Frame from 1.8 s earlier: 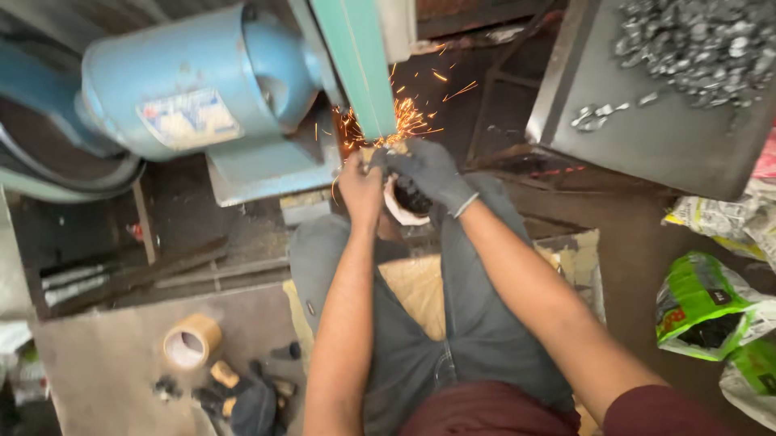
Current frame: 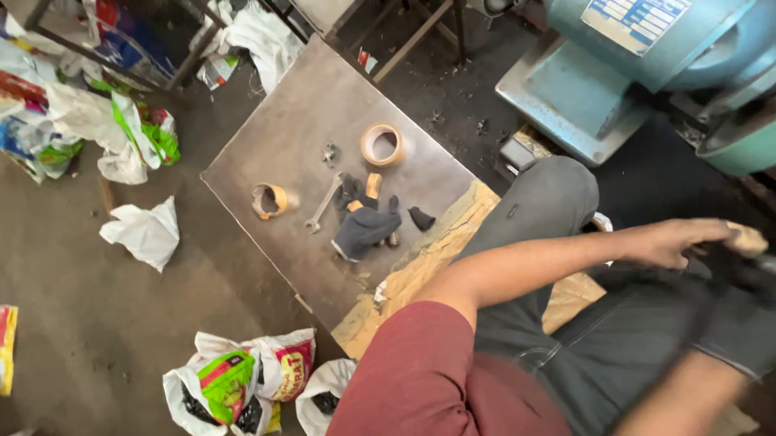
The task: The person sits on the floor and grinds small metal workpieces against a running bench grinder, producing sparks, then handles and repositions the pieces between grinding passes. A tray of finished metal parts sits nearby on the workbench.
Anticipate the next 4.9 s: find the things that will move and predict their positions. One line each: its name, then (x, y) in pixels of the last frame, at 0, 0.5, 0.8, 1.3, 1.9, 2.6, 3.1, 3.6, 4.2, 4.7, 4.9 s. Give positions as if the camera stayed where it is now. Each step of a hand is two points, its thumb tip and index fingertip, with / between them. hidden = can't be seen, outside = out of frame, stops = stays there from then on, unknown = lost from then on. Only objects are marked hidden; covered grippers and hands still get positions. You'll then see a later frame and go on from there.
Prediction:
small metal workpiece: hidden (669, 230) (676, 234) (685, 205) (704, 196) (684, 211) (710, 183) (673, 207) (691, 179) (693, 196) (717, 184)
left hand: (713, 269)/outside (689, 236)/(702, 200) (679, 231)/(706, 198) (648, 197)/(658, 190) (672, 204)/(691, 185) (640, 207)/(650, 203) (639, 183)/(656, 184) (625, 204)/(637, 192) (633, 186)/(633, 181) (636, 189)/(643, 190) (647, 181)/(666, 187)
right hand: (737, 268)/(756, 257) (660, 249)/(660, 237) (649, 246)/(653, 243) (662, 209)/(653, 208) (674, 209)/(670, 206) (658, 217)/(672, 204) (701, 191)/(692, 184) (643, 225)/(650, 220) (663, 190)/(667, 192) (690, 202)/(691, 199) (713, 183)/(702, 182)

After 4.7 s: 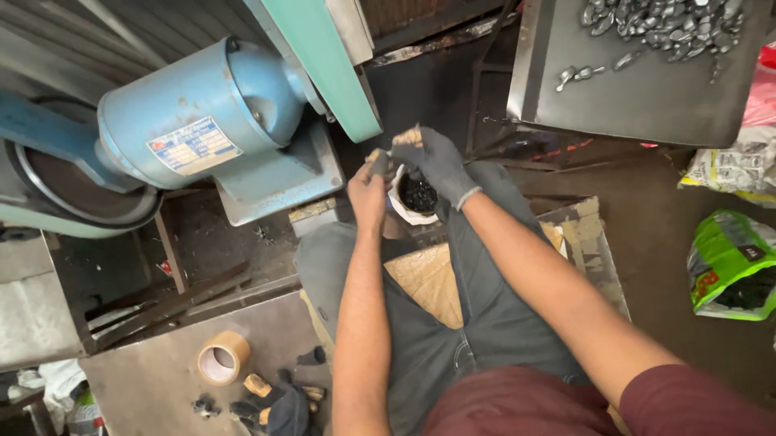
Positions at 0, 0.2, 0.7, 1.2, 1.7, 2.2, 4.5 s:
small metal workpiece: (588, 73) (588, 73) (588, 73) (482, 130) (398, 179) (380, 151) (389, 158)
left hand: (376, 166)/(382, 156) (369, 162)/(384, 148) (379, 188)/(381, 173) (416, 186)/(418, 162) (385, 192)/(370, 166) (366, 174)/(371, 163) (382, 159)/(386, 141)
right hand: (399, 146)/(400, 140) (394, 121)/(392, 123) (523, 92)/(521, 77) (488, 141)/(492, 127) (407, 205)/(402, 197) (378, 163)/(380, 175) (407, 166)/(407, 164)

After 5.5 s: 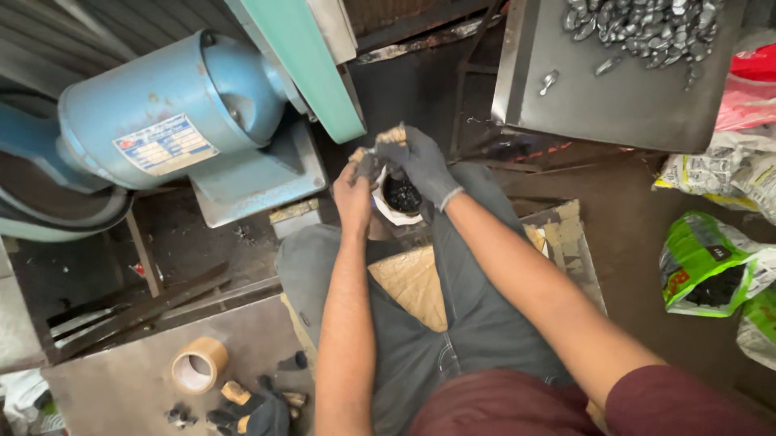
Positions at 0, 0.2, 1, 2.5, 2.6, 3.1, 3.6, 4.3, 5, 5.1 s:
small metal workpiece: (548, 81) (548, 81) hidden (367, 156) (362, 148) (387, 171) (370, 137) (363, 152) (378, 162) (382, 164)
left hand: (360, 170)/(365, 157) (352, 164)/(367, 146) (399, 183)/(397, 158) (362, 176)/(369, 167) (361, 170)/(367, 160) (363, 190)/(369, 182) (351, 167)/(366, 148) (352, 171)/(345, 161) (357, 172)/(361, 165) (360, 177)/(367, 169)
right hand: (385, 146)/(386, 140) (378, 123)/(375, 123) (506, 82)/(520, 73) (373, 170)/(380, 174) (368, 161)/(373, 164) (385, 179)/(378, 161) (378, 130)/(373, 133) (372, 166)/(373, 163) (380, 164)/(383, 147) (384, 163)/(388, 148)

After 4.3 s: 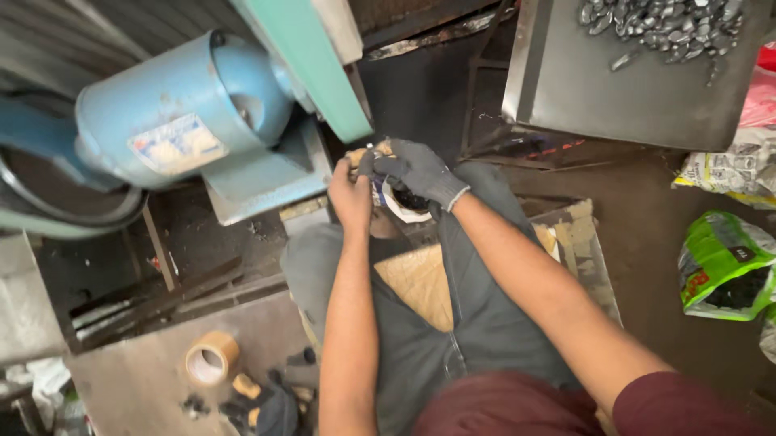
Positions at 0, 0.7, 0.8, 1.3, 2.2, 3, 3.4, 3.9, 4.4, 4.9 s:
small metal workpiece: (371, 149) (387, 158) (390, 160) (378, 133) hidden hidden hidden hidden hidden hidden
small metal workpiece: hidden hidden hidden hidden hidden (400, 181) (378, 163) (378, 143) (383, 147) (397, 162)
left hand: (361, 168)/(354, 158) (366, 169)/(370, 162) (369, 174)/(376, 166) (354, 166)/(367, 150) (422, 227)/(424, 200) (393, 189)/(383, 165) (368, 177)/(362, 168) (366, 165)/(373, 142) (375, 172)/(380, 154) (384, 179)/(388, 177)
right hand: (381, 164)/(382, 160) (389, 161)/(392, 144) (392, 160)/(397, 145) (386, 123)/(384, 123) (544, 81)/(543, 77) (411, 197)/(412, 190) (387, 188)/(392, 189) (374, 155)/(379, 153) (379, 156)/(389, 162) (400, 174)/(393, 155)

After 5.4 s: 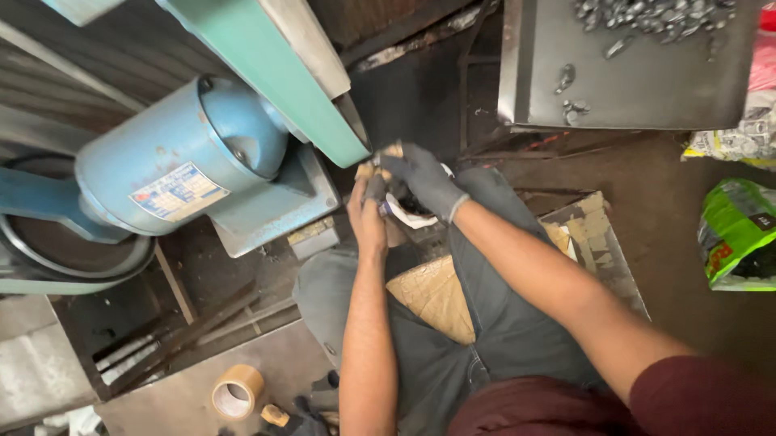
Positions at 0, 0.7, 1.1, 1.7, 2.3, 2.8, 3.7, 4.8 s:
small metal workpiece: (375, 161) (383, 175) (365, 165) (387, 173) (376, 156) hidden hidden hidden
small metal workpiece: (565, 79) (565, 79) (565, 79) (565, 79) (565, 79) (501, 117) (372, 194) (384, 177)
left hand: (370, 192)/(369, 176) (374, 194)/(368, 178) (361, 184)/(356, 178) (369, 184)/(373, 180) (358, 191)/(366, 176) (406, 194)/(401, 174) (362, 195)/(355, 186) (373, 187)/(377, 187)
right hand: (387, 163)/(383, 163) (395, 193)/(398, 184) (374, 172)/(377, 166) (390, 172)/(391, 159) (401, 146)/(398, 131) (518, 73)/(522, 60) (385, 217)/(381, 209) (393, 172)/(388, 166)

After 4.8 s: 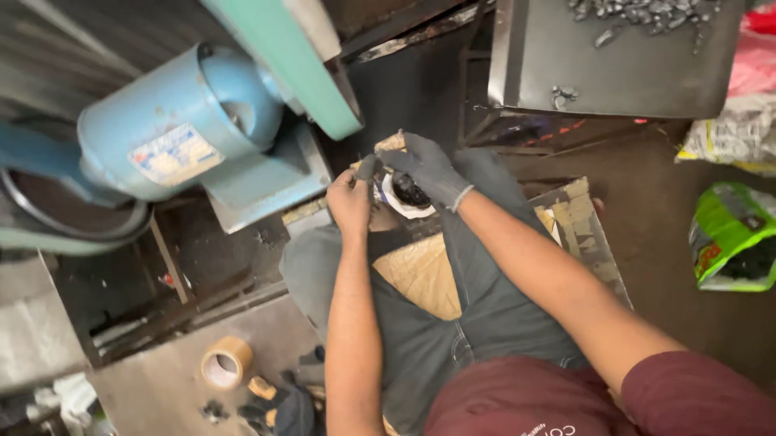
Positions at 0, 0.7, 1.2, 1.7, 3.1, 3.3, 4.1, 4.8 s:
small metal workpiece: (377, 155) (380, 164) (358, 144) (378, 155) hidden hidden hidden hidden
small metal workpiece: (563, 96) (563, 96) (563, 96) (563, 96) hidden hidden (370, 173) (377, 160)
left hand: (368, 169)/(371, 170) (374, 173)/(366, 162) (359, 164)/(355, 163) (361, 171)/(365, 160) (437, 166)/(437, 148) (432, 174)/(413, 135) (353, 177)/(349, 157) (366, 186)/(373, 169)
right hand: (387, 153)/(382, 148) (389, 178)/(389, 165) (368, 149)/(373, 148) (384, 156)/(383, 140) unknown

